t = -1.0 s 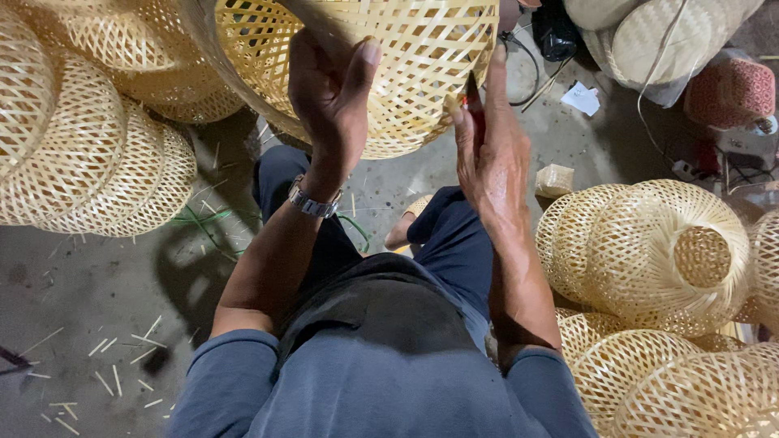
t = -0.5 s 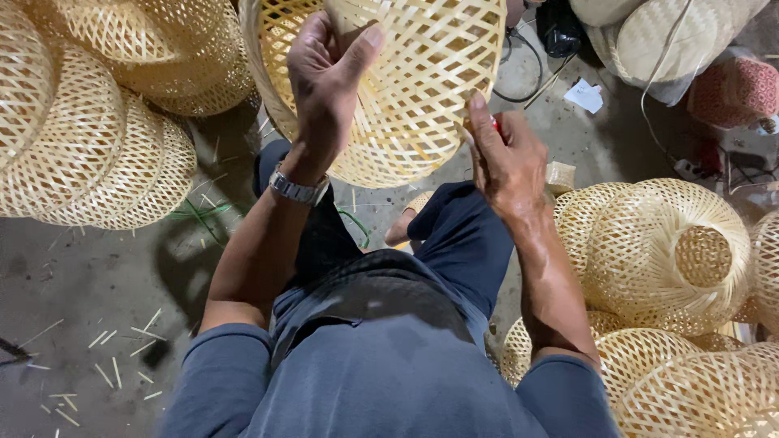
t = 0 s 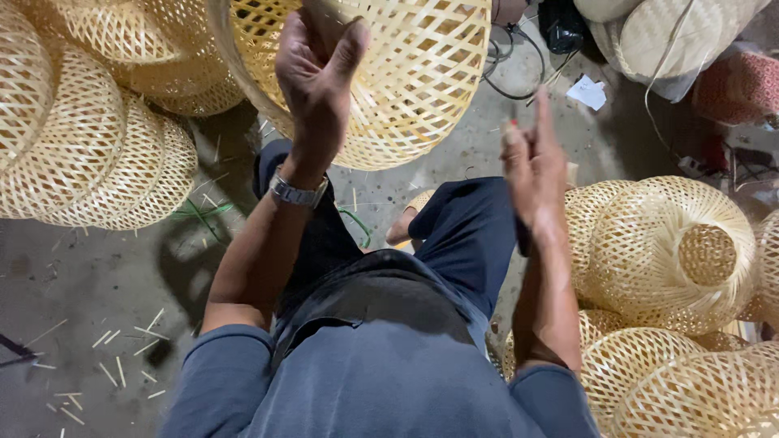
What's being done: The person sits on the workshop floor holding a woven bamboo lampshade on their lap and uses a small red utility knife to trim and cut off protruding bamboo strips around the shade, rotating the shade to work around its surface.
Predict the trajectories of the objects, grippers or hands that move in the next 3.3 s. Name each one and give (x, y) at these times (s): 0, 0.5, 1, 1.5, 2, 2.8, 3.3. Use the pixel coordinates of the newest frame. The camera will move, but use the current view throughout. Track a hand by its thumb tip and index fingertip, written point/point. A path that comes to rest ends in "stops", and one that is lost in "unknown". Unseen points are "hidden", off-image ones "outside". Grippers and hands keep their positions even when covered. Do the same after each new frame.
woven bamboo lampshade: (363, 67) (346, 54) (339, 49) (337, 54) (320, 60) (349, 61) (339, 50)
small red utility knife: (514, 125) (452, 111) (456, 105) hidden hidden (457, 109) (458, 104)
left hand: (357, 39)/(346, 19) (391, 57)/(361, 38) (399, 62)/(359, 29) (394, 57)/(371, 36) (411, 67)/(387, 42) (378, 49)/(353, 25) (389, 58)/(358, 34)
right hand: (516, 130)/(552, 90) (446, 124)/(495, 61) (446, 118)/(499, 57) (443, 115)/(456, 73) (460, 117)/(461, 78) (453, 119)/(494, 71) (451, 115)/(501, 61)

